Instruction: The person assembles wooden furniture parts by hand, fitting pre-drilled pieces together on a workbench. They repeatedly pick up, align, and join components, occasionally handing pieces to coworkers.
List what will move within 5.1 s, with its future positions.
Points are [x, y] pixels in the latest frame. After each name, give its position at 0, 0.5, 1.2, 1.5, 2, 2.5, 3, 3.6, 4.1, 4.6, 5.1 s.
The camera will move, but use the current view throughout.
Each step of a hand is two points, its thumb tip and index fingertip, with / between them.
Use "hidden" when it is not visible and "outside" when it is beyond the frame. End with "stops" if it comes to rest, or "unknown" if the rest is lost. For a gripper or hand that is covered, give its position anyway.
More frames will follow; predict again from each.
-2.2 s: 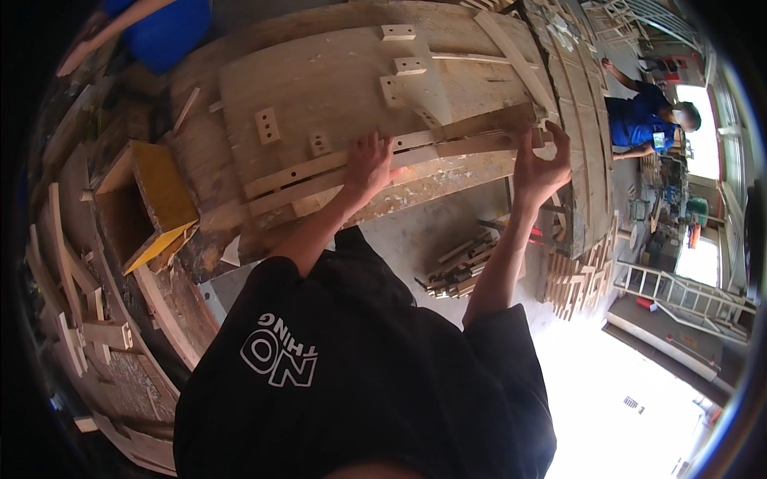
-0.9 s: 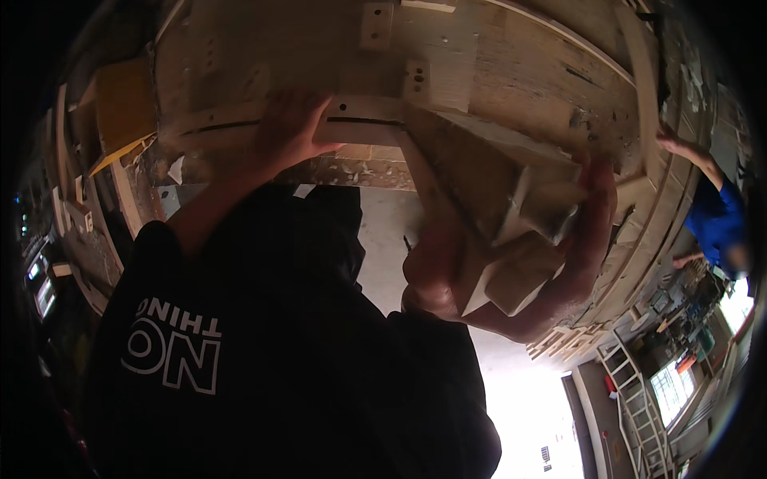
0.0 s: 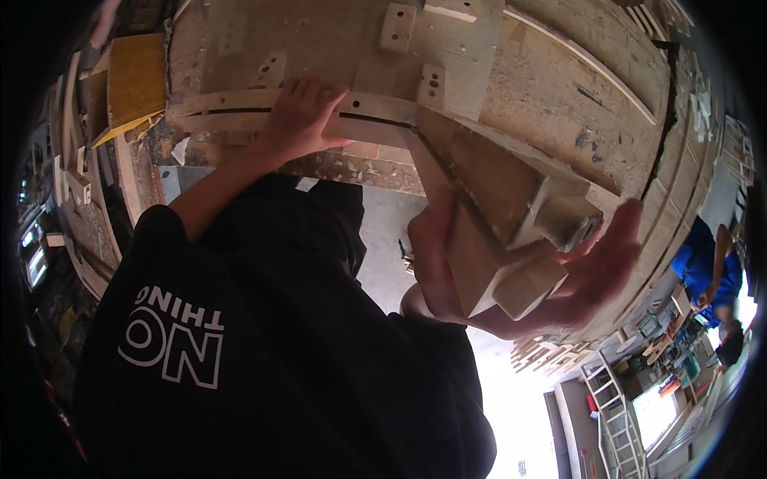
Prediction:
L-shaped wooden chair leg assembly: [410, 140] [407, 139] [403, 143] [394, 140] [397, 135] [412, 131] [410, 131] [394, 136] [403, 138] [387, 133] [323, 133]
left hand: [343, 138]/[345, 90] [343, 138]/[345, 90] [347, 138]/[349, 89] [354, 135]/[355, 89] [359, 146]/[365, 95] [339, 156]/[356, 101] [339, 153]/[354, 101] [367, 142]/[368, 92] [369, 140]/[369, 90] [348, 134]/[344, 84] [217, 127]/[199, 108]
right hand: [439, 197]/[625, 247] [390, 209]/[597, 266] [424, 202]/[630, 300] [433, 206]/[613, 316] [477, 219]/[606, 280] [493, 223]/[599, 302] [492, 222]/[586, 285] [484, 173]/[611, 285] [462, 137]/[542, 262] [456, 128]/[541, 225] [504, 153]/[603, 270]

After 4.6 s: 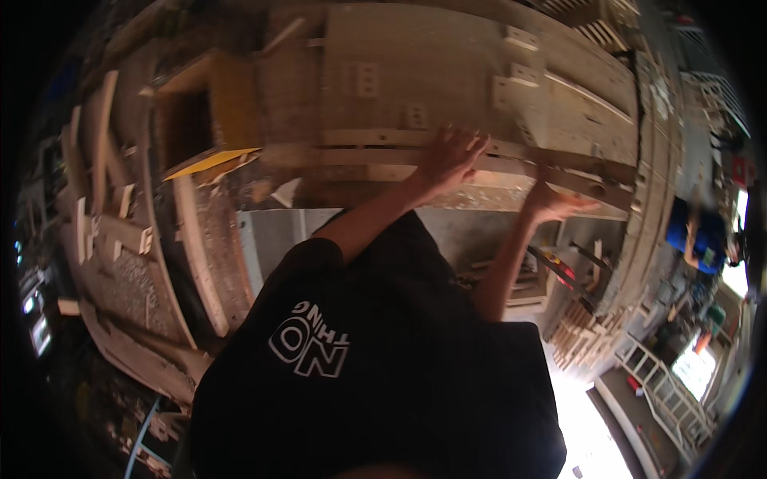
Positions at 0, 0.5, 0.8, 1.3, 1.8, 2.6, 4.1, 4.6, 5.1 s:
L-shaped wooden chair leg assembly: [503, 165] [500, 164] [507, 166] [516, 166] [519, 173] [666, 220] hidden hidden hidden
L-shaped wooden chair leg assembly: hidden hidden hidden hidden hidden hidden [104, 208] [92, 239] hidden
left hand: [468, 170]/[475, 132] [338, 167]/[319, 148] [331, 167]/[315, 147] [348, 170]/[340, 144] [412, 182]/[430, 153] [630, 90]/[704, 111] [118, 219]/[133, 215] [123, 226]/[133, 222] [81, 314]/[69, 318]
right hand: [541, 157]/[599, 201] [590, 165]/[640, 203] [559, 160]/[617, 215] [556, 166]/[605, 202] [602, 269]/[582, 245] [583, 266]/[600, 270] [631, 138]/[635, 145] [157, 231]/[147, 209] unknown

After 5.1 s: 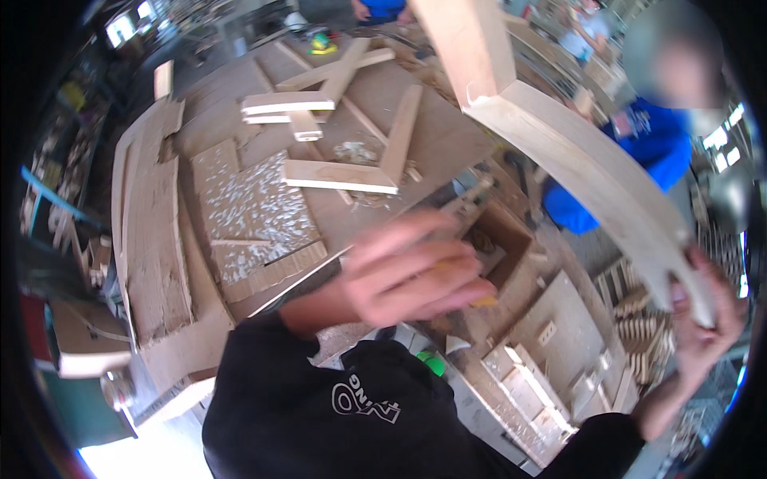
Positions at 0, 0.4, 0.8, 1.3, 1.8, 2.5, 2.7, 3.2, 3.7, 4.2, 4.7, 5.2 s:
L-shaped wooden chair leg assembly: [509, 110] [539, 384] [545, 419] [536, 422] [552, 424] [506, 461] [528, 415] [546, 423] [527, 412] [493, 413] [519, 404] [534, 436]
left hand: [478, 283]/[474, 257] [467, 370]/[479, 350] [506, 399]/[522, 386] [521, 405]/[547, 381] [514, 401]/[542, 382] [518, 402]/[542, 378] [515, 398]/[540, 380] [494, 365]/[513, 343] [482, 349]/[482, 326] [480, 352]/[486, 330] [501, 370]/[532, 347] [498, 395]/[522, 386]
right hand: [666, 284]/[679, 260] [611, 444]/[614, 432] [581, 458]/[585, 455] [598, 462]/[616, 459] [594, 442]/[599, 464] [550, 467]/[564, 446] [558, 451]/[561, 435] [575, 429]/[584, 458] [577, 428]/[578, 458] [572, 430]/[577, 453] [580, 468]/[581, 449] outside/[519, 476]

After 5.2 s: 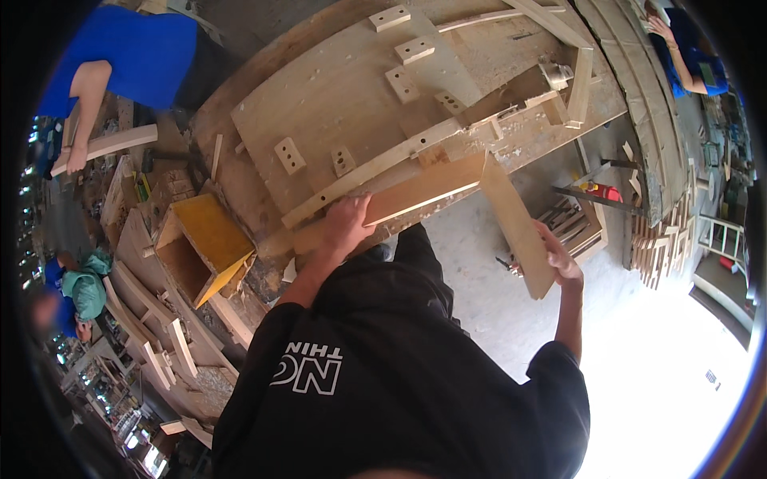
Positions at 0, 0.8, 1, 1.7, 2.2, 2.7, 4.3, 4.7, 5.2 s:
L-shaped wooden chair leg assembly: [473, 171] [671, 52] [548, 15] [566, 30] stops
L-shaped wooden chair leg assembly: [144, 341] [144, 341] [144, 341] [144, 341] [144, 341] [140, 342] [440, 188] [450, 149] [458, 146]
left hand: [372, 225]/[367, 190] outside [335, 61]/[331, 30] [266, 190]/[253, 178] [219, 339]/[214, 345] [293, 409]/[289, 411] [357, 243]/[334, 233] [376, 200]/[348, 161] [388, 197]/[364, 163]
right hand: [552, 256]/[528, 221] [667, 136]/[629, 112] [586, 77]/[605, 75] [615, 39]/[618, 33] [192, 289]/[168, 268] [162, 367]/[145, 356] [472, 193]/[528, 169] [497, 140]/[579, 139] [512, 128]/[581, 121]

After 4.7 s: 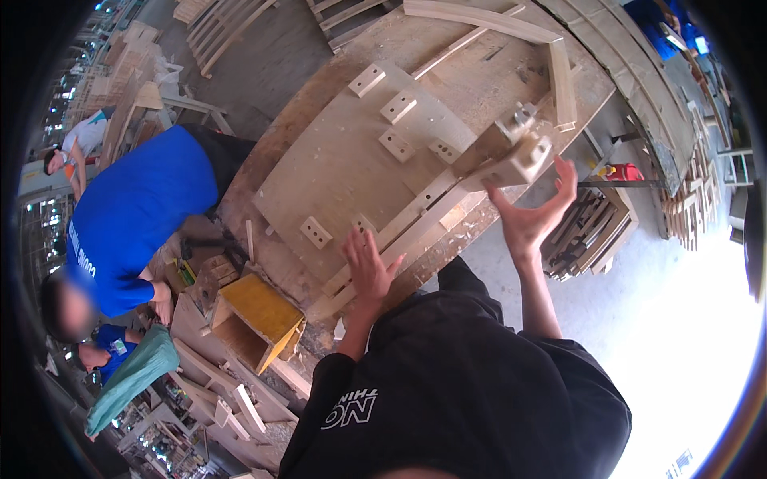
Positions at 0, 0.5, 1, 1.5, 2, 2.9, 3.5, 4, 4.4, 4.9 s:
L-shaped wooden chair leg assembly: [453, 198] [453, 195] [447, 208] [446, 216] [438, 219] [446, 216] [468, 204] [469, 254] [505, 257] [452, 188]
left hand: [402, 254]/[367, 227] [412, 249]/[382, 224] [415, 242]/[385, 220] [386, 267]/[358, 244] [361, 287]/[330, 286] [413, 253]/[384, 218] [399, 249]/[380, 224] [395, 255]/[380, 232] [395, 254]/[379, 226] [415, 242]/[395, 211]
right hand: [490, 183]/[565, 159] [500, 168]/[563, 139] [497, 144]/[556, 122] [497, 137]/[556, 115] [492, 140]/[553, 115] [504, 159]/[562, 123] [464, 176]/[540, 146] [458, 183]/[498, 150] [451, 187]/[481, 152] [484, 160]/[584, 143]

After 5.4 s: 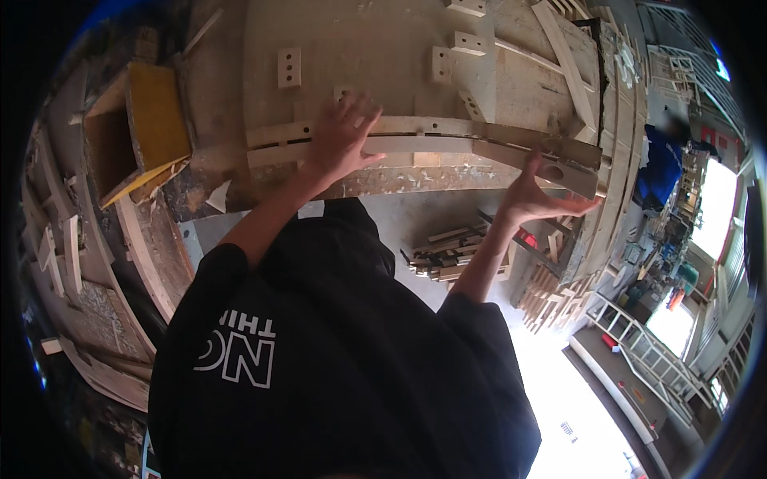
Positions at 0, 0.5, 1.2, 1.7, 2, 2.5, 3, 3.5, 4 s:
L-shaped wooden chair leg assembly: [467, 145] [459, 146] [420, 144] [446, 145] [462, 157] [458, 169] [516, 201] [545, 319] [610, 167]
left hand: [378, 154]/[378, 108] [276, 163]/[242, 132] [283, 171]/[250, 136] [306, 179]/[292, 138] [326, 178]/[336, 152] [344, 180]/[350, 144] [304, 216]/[329, 154] outside/[655, 17] [608, 71]/[650, 72]
right hand: [533, 148]/[600, 197] [502, 139]/[565, 181] [480, 130]/[527, 153] [471, 139]/[537, 174] [579, 221]/[572, 179] [494, 266]/[461, 233] [571, 347]/[541, 273] [552, 341]/[614, 286] [592, 197]/[622, 196]

